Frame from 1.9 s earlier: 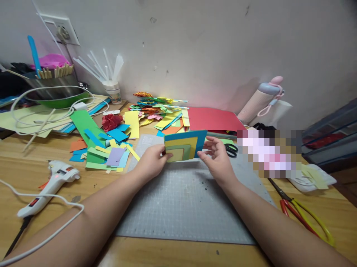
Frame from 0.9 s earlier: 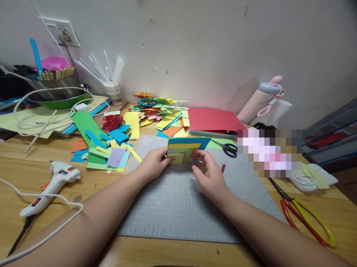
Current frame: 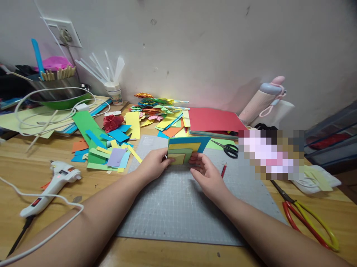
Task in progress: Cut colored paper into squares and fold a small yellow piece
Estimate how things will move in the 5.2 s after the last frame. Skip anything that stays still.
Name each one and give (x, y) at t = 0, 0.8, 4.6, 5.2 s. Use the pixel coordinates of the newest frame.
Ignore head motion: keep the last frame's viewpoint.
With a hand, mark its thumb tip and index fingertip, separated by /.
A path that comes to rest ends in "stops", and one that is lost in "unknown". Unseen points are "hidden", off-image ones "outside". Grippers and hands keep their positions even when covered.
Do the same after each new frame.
stack of colored paper squares: (187, 149) (186, 148) (184, 140) (194, 147)
small yellow paper square: (176, 159) (176, 159) (177, 154) (185, 163)
left hand: (172, 159)/(177, 157) (173, 159)/(177, 156) (177, 155)/(176, 157) (185, 162)/(185, 159)
right hand: (191, 169)/(190, 157) (195, 166)/(195, 152) (229, 195)/(224, 197) (192, 162)/(187, 181)

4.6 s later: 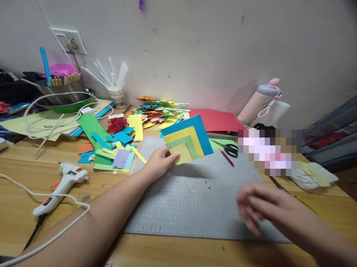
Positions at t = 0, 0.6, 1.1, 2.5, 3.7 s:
stack of colored paper squares: (187, 140) (197, 147) (188, 148) (190, 151) (190, 151)
small yellow paper square: (181, 154) (189, 162) (187, 164) (195, 174) (190, 187)
left hand: (180, 154)/(180, 157) (189, 161)/(188, 158) (184, 156)/(177, 147) (189, 175)/(187, 178) (186, 192)/(185, 199)
right hand: (231, 191)/(226, 193) (195, 160)/(191, 179) (194, 160)/(192, 161) (204, 182)/(200, 179) (197, 192)/(196, 197)

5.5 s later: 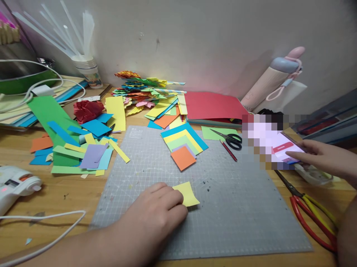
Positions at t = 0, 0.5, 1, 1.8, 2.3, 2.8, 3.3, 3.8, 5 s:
small yellow paper square: (186, 195) (186, 195) (186, 195) (181, 181) (180, 185) (178, 195) stops
left hand: (178, 212)/(185, 220) (178, 211)/(185, 218) (178, 212)/(184, 219) (175, 196)/(176, 200) (170, 191)/(174, 191) (168, 190)/(180, 194) (162, 187)/(176, 191) (162, 187)/(175, 192) (163, 189)/(176, 194)

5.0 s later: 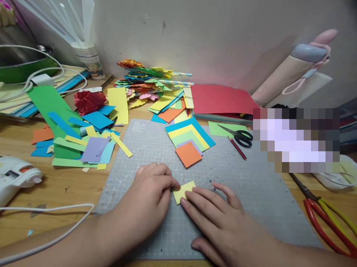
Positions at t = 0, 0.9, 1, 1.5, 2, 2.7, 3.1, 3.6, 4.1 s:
small yellow paper square: (184, 191) (183, 192) (183, 191) (183, 192) (183, 192) (188, 192) (187, 193) (192, 190) (182, 188)
left hand: (167, 186)/(180, 192) (167, 185)/(180, 191) (167, 185)/(180, 191) (167, 184)/(179, 191) (168, 186)/(179, 192) (179, 190)/(177, 193) (178, 191)/(177, 193) (189, 208)/(194, 203) (188, 211)/(194, 202)
right hand: (190, 242)/(181, 206) (190, 241)/(180, 204) (191, 241)/(180, 204) (191, 239)/(180, 204) (191, 240)/(180, 203) (193, 221)/(182, 203) (210, 201)/(204, 210) (207, 200)/(205, 209) (206, 202)/(204, 211)

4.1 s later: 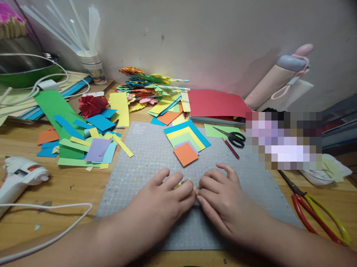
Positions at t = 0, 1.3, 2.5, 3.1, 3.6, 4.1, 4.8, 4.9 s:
small yellow paper square: (180, 185) (182, 188) (184, 189) (184, 194) (184, 193) (174, 189) (177, 194) (177, 195)
left hand: (185, 205)/(191, 197) (169, 222)/(173, 209) (182, 194)/(178, 193) (181, 194)/(178, 200) (175, 183)/(168, 195) (172, 182)/(174, 180) (184, 199)/(184, 213) (185, 200)/(185, 212)
right hand: (201, 196)/(199, 205) (202, 196)/(197, 203) (192, 189)/(186, 189) (192, 194)/(192, 200) (198, 186)/(199, 191) (187, 180)/(193, 198) (184, 199)/(197, 221) (186, 198)/(199, 221)

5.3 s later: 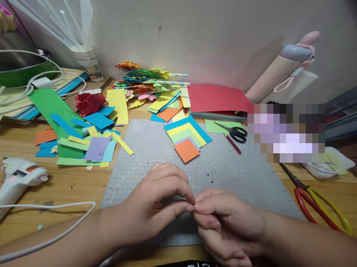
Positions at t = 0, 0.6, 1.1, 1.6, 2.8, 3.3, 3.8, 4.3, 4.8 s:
left hand: (191, 204)/(192, 206) (187, 205)/(189, 217) (193, 204)/(195, 211) (196, 205)/(188, 207) (191, 200)/(188, 207) (191, 200)/(187, 205) (192, 200)/(186, 210) (194, 199)/(188, 210) (200, 197)/(188, 199)
right hand: (198, 208)/(212, 227) (201, 217)/(215, 234) (194, 202)/(213, 232) (194, 199)/(210, 225) (197, 200)/(205, 217) (197, 201)/(206, 218) (194, 202)/(202, 225) (192, 196)/(199, 229) (193, 188)/(196, 217)

